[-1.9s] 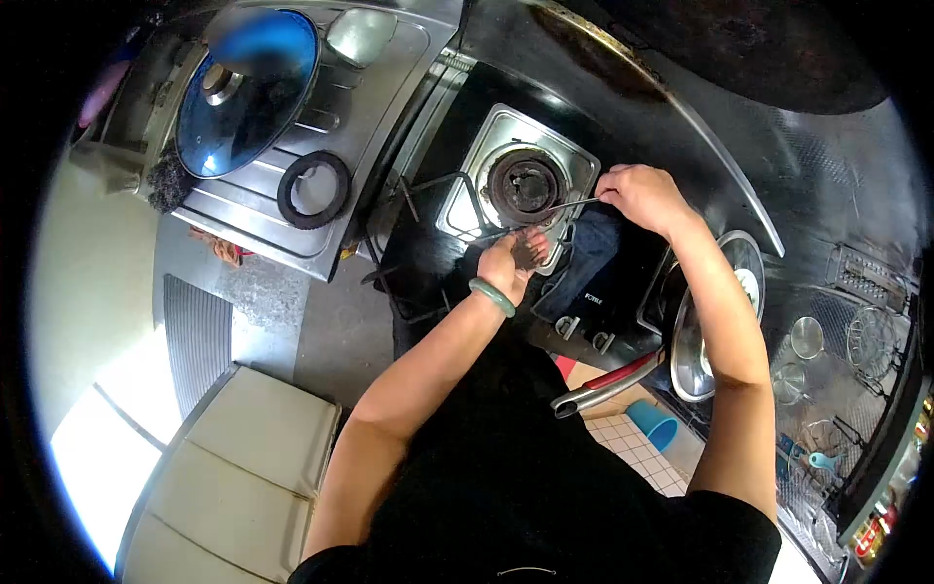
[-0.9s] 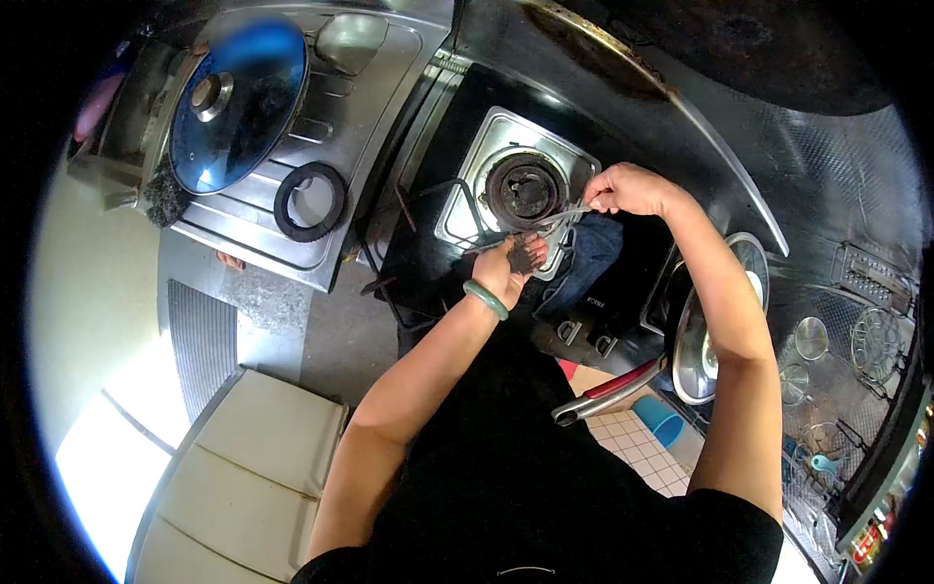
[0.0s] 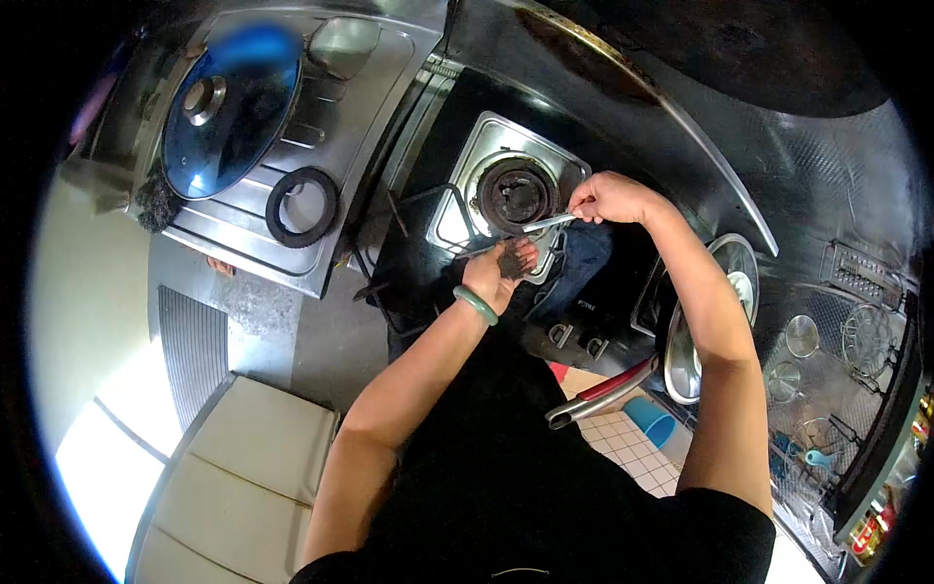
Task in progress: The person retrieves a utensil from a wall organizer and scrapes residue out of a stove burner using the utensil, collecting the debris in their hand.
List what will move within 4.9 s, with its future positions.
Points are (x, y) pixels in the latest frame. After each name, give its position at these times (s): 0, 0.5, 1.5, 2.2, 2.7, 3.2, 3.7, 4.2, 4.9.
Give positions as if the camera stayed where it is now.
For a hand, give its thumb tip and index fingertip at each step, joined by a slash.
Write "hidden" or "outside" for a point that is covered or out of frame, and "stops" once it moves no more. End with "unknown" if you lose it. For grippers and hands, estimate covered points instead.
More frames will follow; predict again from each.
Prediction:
right hand: (581, 215)/(576, 214) (582, 214)/(576, 214) (579, 223)/(575, 219) (577, 226)/(574, 221) (579, 238)/(576, 233) (579, 232)/(580, 228) (572, 230)/(568, 226) (568, 236)/(565, 231) (581, 242)/(581, 238)

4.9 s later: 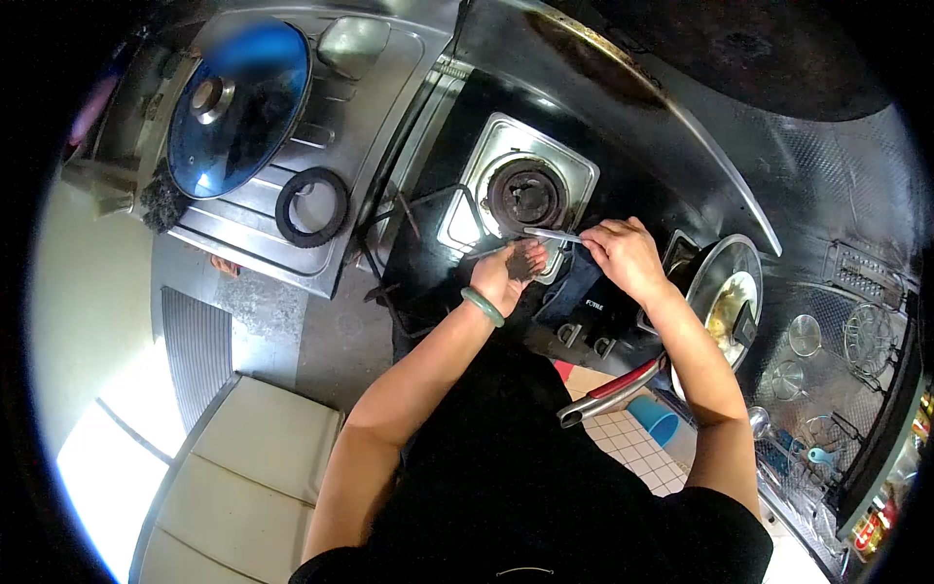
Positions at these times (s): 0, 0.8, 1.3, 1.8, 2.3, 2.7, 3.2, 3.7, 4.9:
slim metal utensil: (556, 235) (542, 233) (541, 234) (557, 250) (529, 219) (544, 241) (571, 221) (569, 208) (560, 223)
right hand: (591, 243)/(591, 239) (570, 243)/(572, 239) (568, 242)/(566, 238) (587, 258)/(588, 250) (572, 241)/(567, 227) (584, 263)/(577, 251) (613, 225)/(609, 222) (601, 189)/(596, 188) (584, 219)/(579, 220)

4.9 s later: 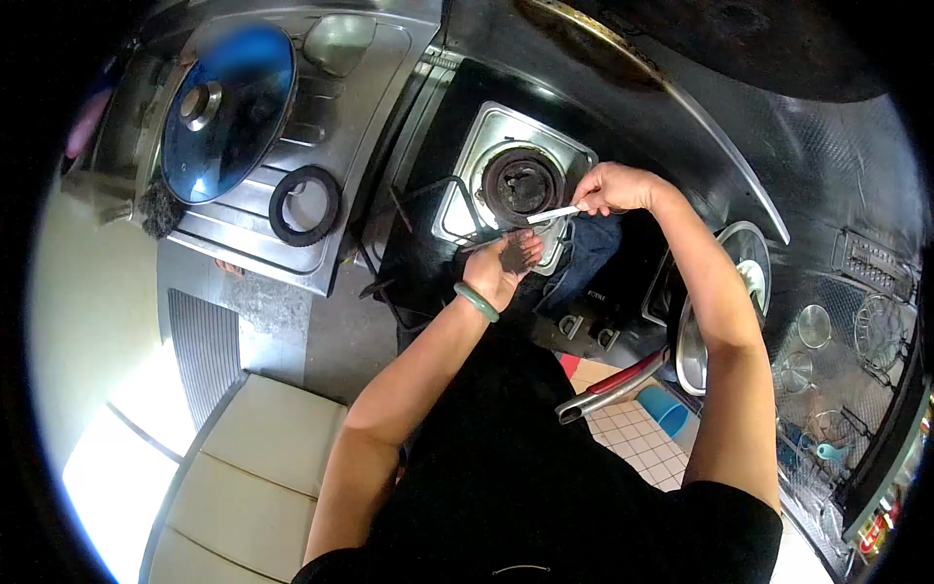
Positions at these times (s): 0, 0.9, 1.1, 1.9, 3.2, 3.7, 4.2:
slim metal utensil: (558, 212) (568, 215) (566, 213) (549, 218) (547, 222) (552, 233) (546, 225)
right hand: (583, 208)/(578, 208) (602, 213)/(598, 207) (601, 210)/(597, 204) (577, 217)/(572, 219) (577, 228)/(572, 228) (591, 242)/(587, 234) (578, 231)/(576, 224)

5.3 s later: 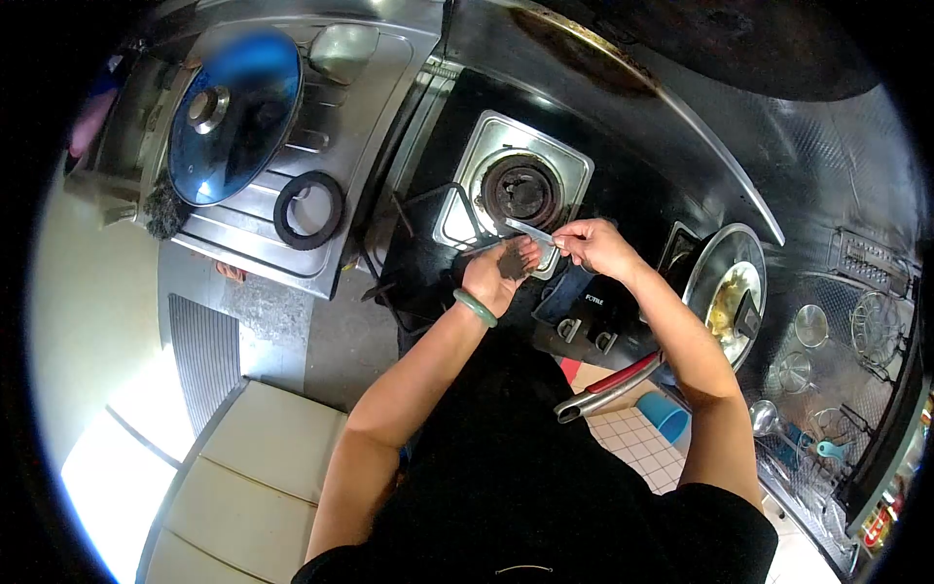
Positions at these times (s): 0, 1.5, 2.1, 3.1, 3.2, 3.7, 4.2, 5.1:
slim metal utensil: (533, 232) (538, 231) (555, 219) (532, 179) (540, 180) (561, 194) (558, 188) (533, 197)
right hand: (559, 242)/(553, 242) (572, 239)/(569, 236) (597, 231)/(595, 226) (575, 190)/(556, 181) (581, 192)/(563, 183) (597, 207)/(579, 201) (587, 202)/(575, 197) (543, 192)/(546, 191)

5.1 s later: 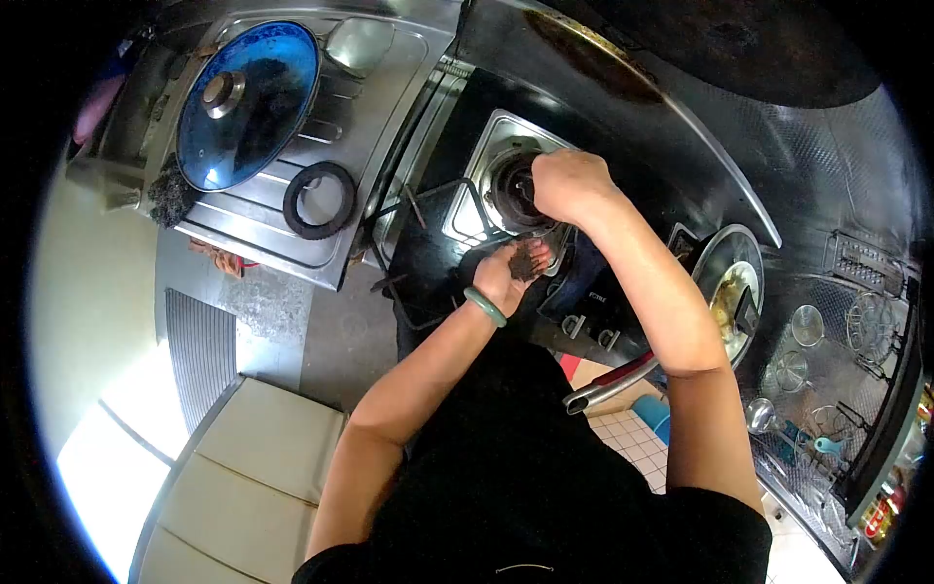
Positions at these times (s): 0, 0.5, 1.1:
slim metal utensil: (543, 194) (529, 198) (556, 214)
right hand: (555, 188)/(556, 188) (556, 221)/(547, 210) (595, 230)/(577, 219)

